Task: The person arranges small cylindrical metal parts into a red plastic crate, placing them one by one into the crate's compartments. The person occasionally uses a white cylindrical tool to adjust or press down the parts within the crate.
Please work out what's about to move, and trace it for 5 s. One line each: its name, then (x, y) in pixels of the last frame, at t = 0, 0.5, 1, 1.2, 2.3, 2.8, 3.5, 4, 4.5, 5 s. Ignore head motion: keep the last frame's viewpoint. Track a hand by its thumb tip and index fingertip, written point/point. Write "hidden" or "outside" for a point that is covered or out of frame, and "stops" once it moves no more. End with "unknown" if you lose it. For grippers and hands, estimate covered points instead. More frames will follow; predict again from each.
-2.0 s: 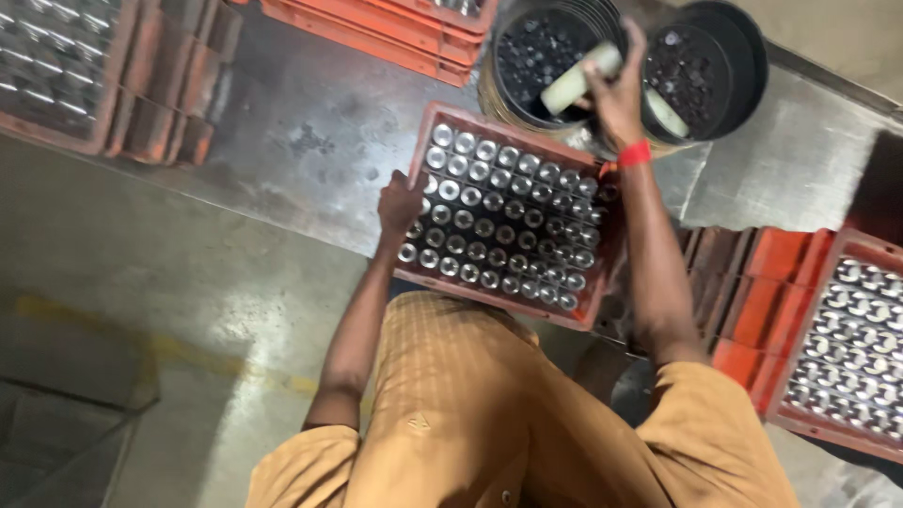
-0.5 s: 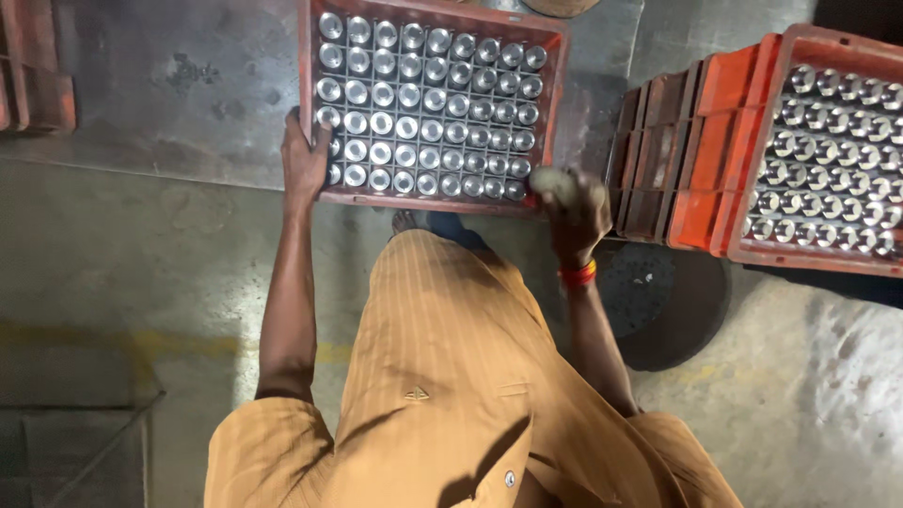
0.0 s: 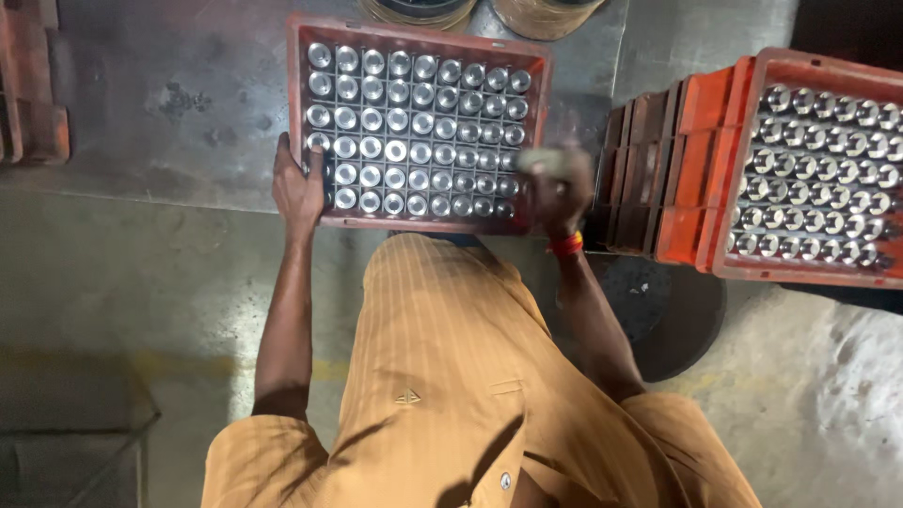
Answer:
white cylindrical tool: (545, 164) (535, 120) (555, 60) (557, 53) (520, 98) (513, 132) (522, 159) (508, 184) (504, 211) (464, 176)
left hand: (317, 147)/(282, 132) (315, 145)/(281, 132) (316, 144)/(282, 133) (316, 145)/(285, 134) (318, 144)/(288, 133) (317, 144)/(287, 133) (313, 141)/(280, 129) (312, 141)/(282, 130) (300, 142)/(274, 131) (293, 156)/(277, 151)
right hand: (538, 165)/(563, 147) (532, 121)/(555, 92) (550, 64)/(579, 33) (544, 52)/(573, 21) (509, 98)/(531, 65) (510, 126)/(523, 101) (504, 170)/(526, 150) (501, 189)/(518, 172) (498, 208)/(518, 187) (459, 182)/(471, 158)

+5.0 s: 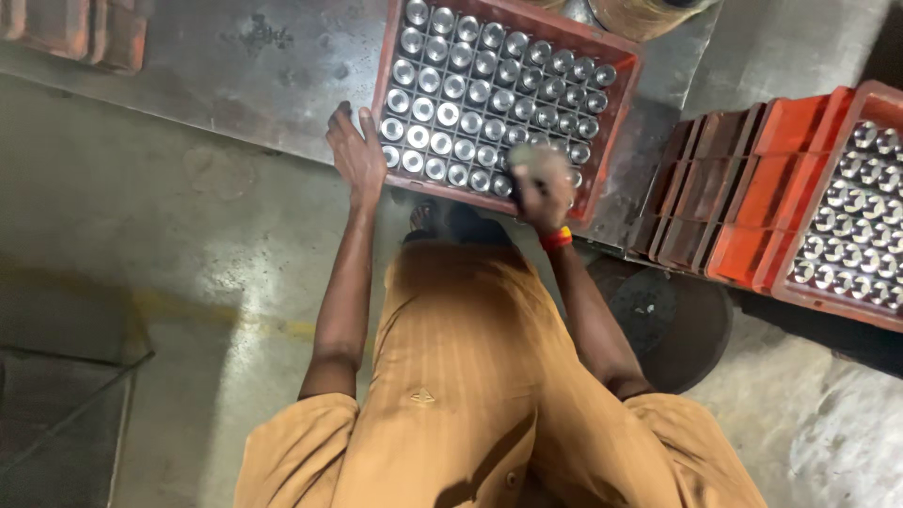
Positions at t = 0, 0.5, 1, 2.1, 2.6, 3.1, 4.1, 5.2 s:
white cylindrical tool: (533, 159) (522, 153) (529, 119) (526, 56) (546, 35) (586, 43) (544, 19) (514, 61)
left hand: (363, 111)/(345, 103) (367, 112)/(351, 105) (365, 115)/(348, 107) (351, 120)/(341, 114) (362, 124)/(356, 117) (363, 126)/(356, 116) (390, 114)/(371, 101) (392, 114)/(382, 108)
right hand: (526, 165)/(544, 142) (501, 164)/(517, 144) (524, 119)/(544, 95) (520, 57)/(533, 36) (539, 40)/(559, 9) (570, 48)/(615, 18) (516, 24)/outside (494, 62)/(522, 31)

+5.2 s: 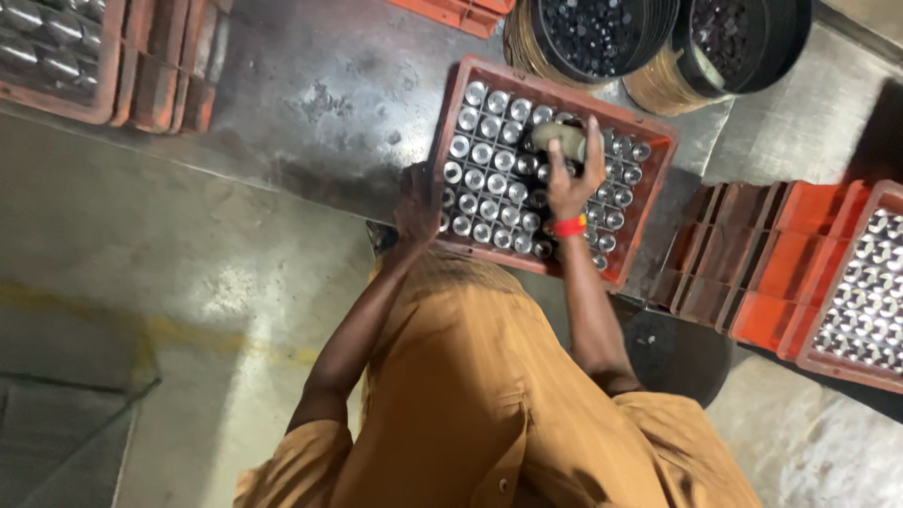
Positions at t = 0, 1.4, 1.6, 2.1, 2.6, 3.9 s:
white cylindrical tool: (562, 140) (544, 215) (531, 219) (524, 245) (484, 204) (481, 175)
right hand: (542, 139)/(571, 115) (522, 219)/(536, 206) (523, 229)/(540, 217) (511, 246)/(528, 230) (484, 208)/(499, 190) (471, 183)/(479, 169)

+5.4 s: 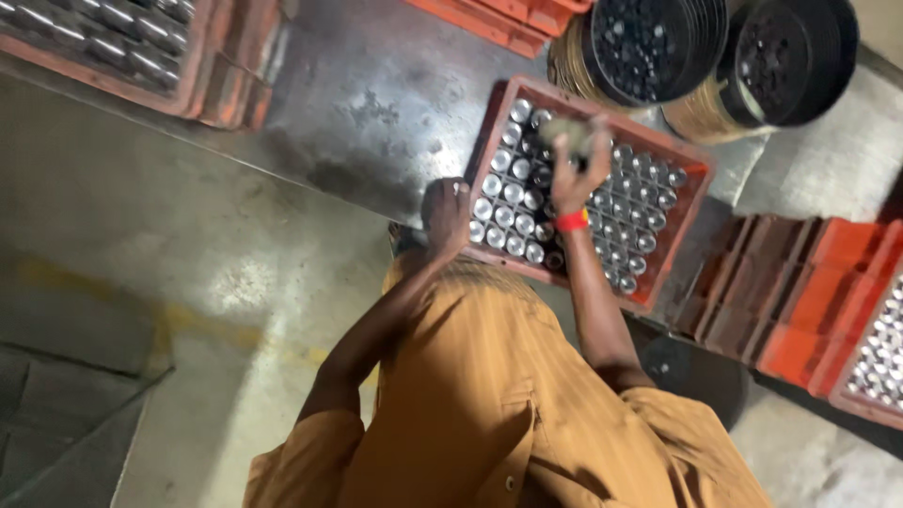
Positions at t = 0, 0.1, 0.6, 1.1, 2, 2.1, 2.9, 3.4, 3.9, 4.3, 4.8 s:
white cylindrical tool: (567, 134) (555, 144) (573, 104) (598, 112) (610, 180) (611, 180) (645, 148) (647, 135) (643, 47) (637, 52) (637, 52)
shiny metal cylinder: (542, 120) (542, 120) (542, 120) (542, 120) (542, 120) (542, 120) (542, 120) (542, 120) (542, 120) (537, 122) (585, 143)
left hand: (465, 188)/(462, 181) (464, 189)/(461, 182) (467, 188)/(461, 178) (466, 186)/(461, 176) (452, 188)/(447, 177) (451, 188)/(446, 177) (436, 183)/(425, 173) (438, 186)/(430, 176) (478, 174)/(467, 149) (522, 113)/(516, 76) (522, 84)/(516, 83)
right hand: (548, 130)/(580, 103) (547, 130)/(575, 102) (552, 95)/(583, 64) (577, 102)/(615, 73) (591, 180)/(623, 156) (601, 178)/(632, 155) (633, 148)/(667, 120) (631, 124)/(668, 98) (620, 61)/(621, 48) (523, 114)/(538, 103) (606, 117)/(601, 108)

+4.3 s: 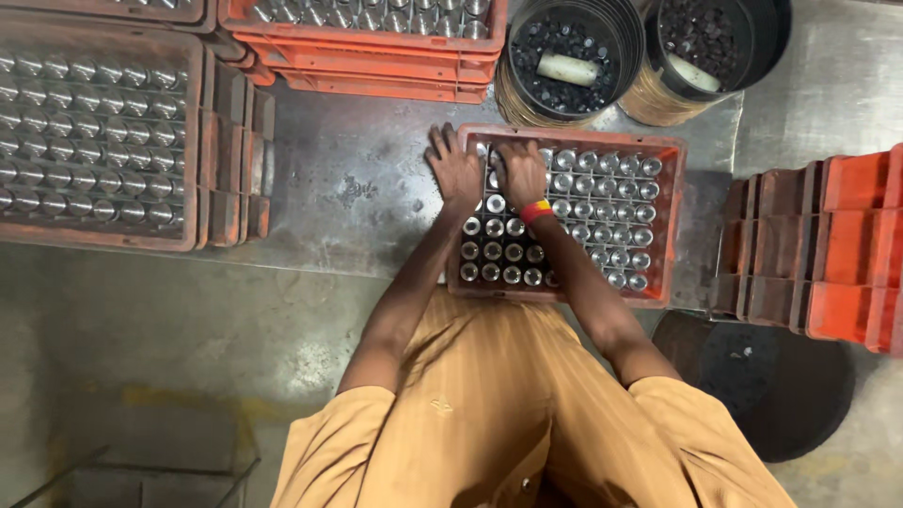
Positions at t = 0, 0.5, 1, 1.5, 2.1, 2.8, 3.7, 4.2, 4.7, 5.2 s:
shiny metal cylinder: (498, 158) (544, 164) (500, 154) stops
shiny metal cylinder: (495, 203) (495, 203) (495, 203) (495, 203) (495, 203) (535, 199) (495, 204) stops
shiny metal cylinder: (492, 250) (492, 250) (492, 250) (492, 250) (492, 250) (492, 250) (492, 250) (494, 248) (495, 246) (521, 249)
left hand: (486, 152)/(470, 123) (471, 131)/(470, 130) (474, 189)/(481, 164) (486, 167)/(472, 146) (474, 202)/(484, 168) (475, 192)/(465, 184) (474, 217)/(470, 200) (482, 237)/(475, 216) (468, 258)/(465, 229) (478, 243)/(470, 228)
right hand: (483, 154)/(494, 141) (555, 137)/(551, 129) (507, 173)/(507, 158) (494, 173)/(500, 165) (499, 191)/(500, 172) (536, 190)/(535, 180) (494, 224)/(494, 218) (499, 246)/(501, 223) (492, 264)/(490, 245) (515, 244)/(513, 232)

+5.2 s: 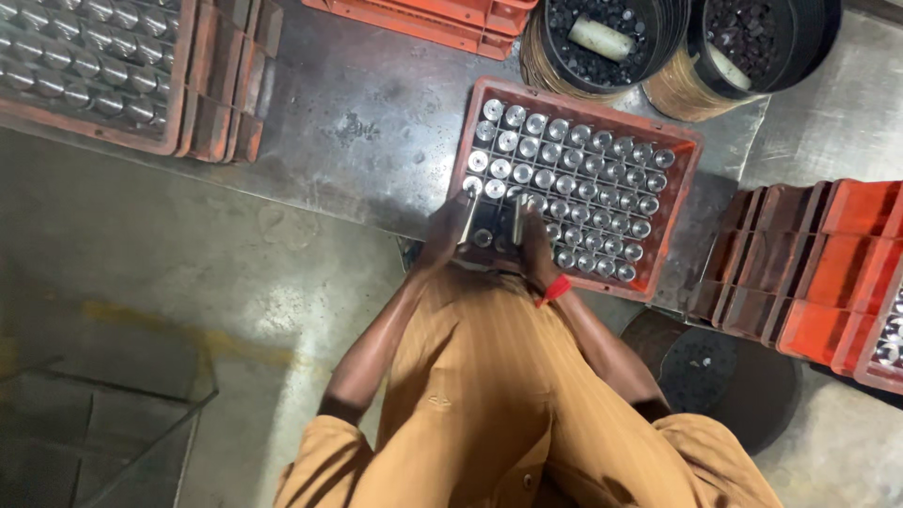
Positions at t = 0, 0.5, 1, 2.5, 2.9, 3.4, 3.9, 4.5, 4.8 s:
shiny metal cylinder: (518, 220) (488, 215) (488, 215) (488, 215) hidden hidden hidden hidden hidden
shiny metal cylinder: (483, 237) (483, 237) (517, 238) (482, 238) stops
shiny metal cylinder: (557, 128) (557, 128) (557, 128) (595, 135) (558, 134) (558, 126) stops
shiny metal cylinder: (550, 152) (550, 152) (550, 152) (550, 152) (550, 152) (553, 158) (584, 177) (549, 152) (549, 152)
left hand: (474, 207)/(469, 191) (470, 237)/(476, 225) (466, 217)/(465, 207) (538, 83)/(530, 74) (525, 137)/(547, 98) (541, 138)/(531, 120) (524, 141)/(518, 128) (545, 143)/(531, 122) (531, 148)/(529, 128)
right hand: (512, 214)/(511, 203) (491, 241)/(488, 225) (530, 224)/(524, 211) (622, 113)/(618, 100) (554, 145)/(564, 124) (541, 149)/(551, 140) (567, 164)/(570, 163) (557, 167)/(560, 156) (551, 180)/(555, 171)

